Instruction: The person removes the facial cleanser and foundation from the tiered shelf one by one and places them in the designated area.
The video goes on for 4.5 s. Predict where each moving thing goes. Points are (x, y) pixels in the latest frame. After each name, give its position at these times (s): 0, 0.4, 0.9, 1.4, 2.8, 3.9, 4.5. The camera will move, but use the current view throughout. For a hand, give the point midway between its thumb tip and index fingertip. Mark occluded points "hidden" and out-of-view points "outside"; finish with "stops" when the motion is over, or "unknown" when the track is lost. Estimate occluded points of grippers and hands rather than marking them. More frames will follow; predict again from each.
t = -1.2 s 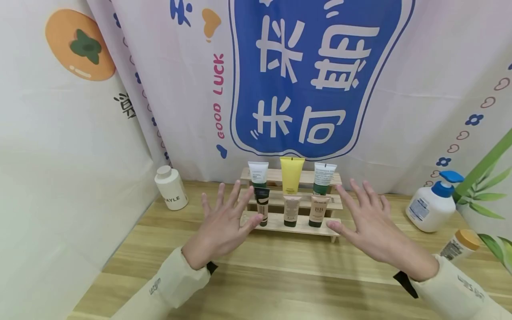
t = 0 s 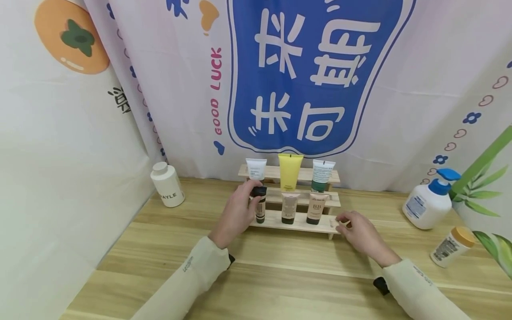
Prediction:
black and tan foundation tube: (260, 204) (240, 200) (221, 209) (226, 211) hidden (225, 216) (225, 216)
beige foundation tube with black cap: (289, 208) (289, 208) (289, 208) (289, 208) (289, 208) (282, 210) (220, 202)
left hand: (254, 191) (230, 184) (218, 186) (223, 192) (247, 190) (275, 199) (213, 188)

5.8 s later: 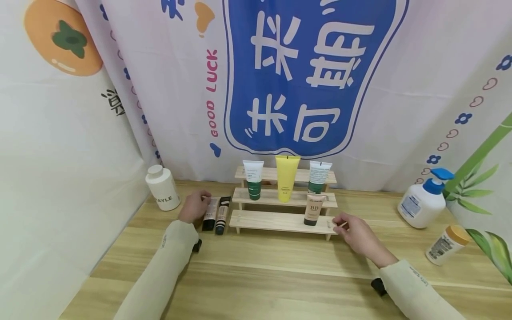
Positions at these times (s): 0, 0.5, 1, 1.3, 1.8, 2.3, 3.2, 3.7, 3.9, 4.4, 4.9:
peach BB cream tube: (313, 210) (313, 210) (313, 210) (313, 210) (313, 210) (312, 213) (232, 201) (195, 210) stops
left hand: (203, 196) (205, 184) (257, 192) (287, 202) (306, 200) (307, 204) (225, 188) (191, 189) (190, 191) (189, 195) (193, 199)

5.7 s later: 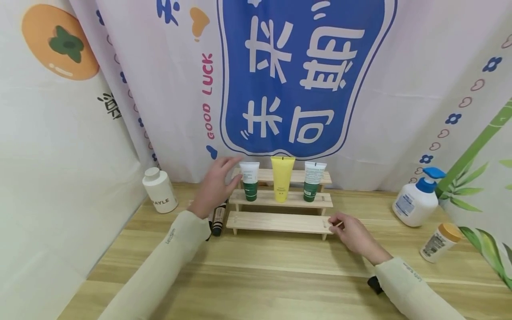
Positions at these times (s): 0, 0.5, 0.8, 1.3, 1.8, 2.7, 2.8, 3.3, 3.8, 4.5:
white and green cleanser tube: (250, 180) (249, 183) (243, 186) (220, 201) (205, 241) (204, 266) (207, 264) stops
left hand: (236, 167) (239, 171) (232, 173) (210, 187) (201, 219) (207, 251) (208, 250) (210, 242) (251, 183) (269, 167)

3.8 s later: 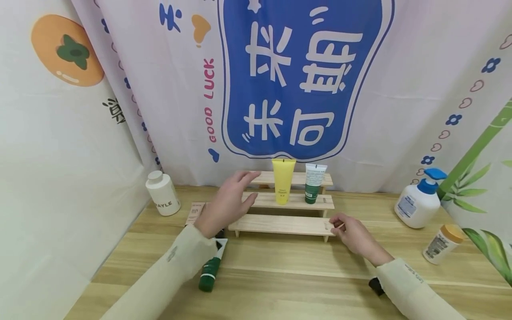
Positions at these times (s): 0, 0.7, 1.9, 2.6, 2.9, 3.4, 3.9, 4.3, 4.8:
yellow cleanser tube: (282, 180) (282, 180) (252, 187) (197, 230) (188, 258) (186, 268) (190, 265) (194, 263) (195, 254)
left hand: (252, 184) (270, 169) (240, 171) (190, 204) (185, 227) (185, 244) (192, 248) (195, 244) (200, 223)

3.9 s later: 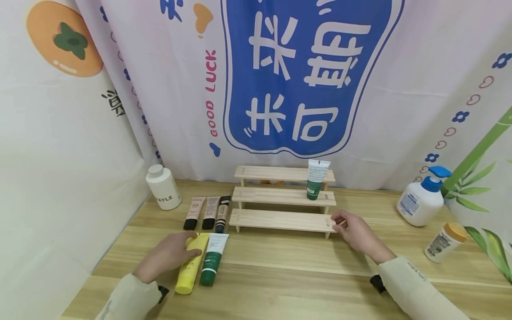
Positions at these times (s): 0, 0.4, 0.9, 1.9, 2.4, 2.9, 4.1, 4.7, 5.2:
yellow cleanser tube: (191, 262) (195, 260) (198, 252) stops
white and green cleanser tube with dense print: (316, 180) (316, 180) (316, 180) (316, 180) (316, 180) (315, 181) (241, 185) (181, 220) (167, 257)
left hand: (193, 244) (196, 240) (201, 219) (287, 172) (304, 168) (308, 170) (230, 169) (176, 195) (166, 231)

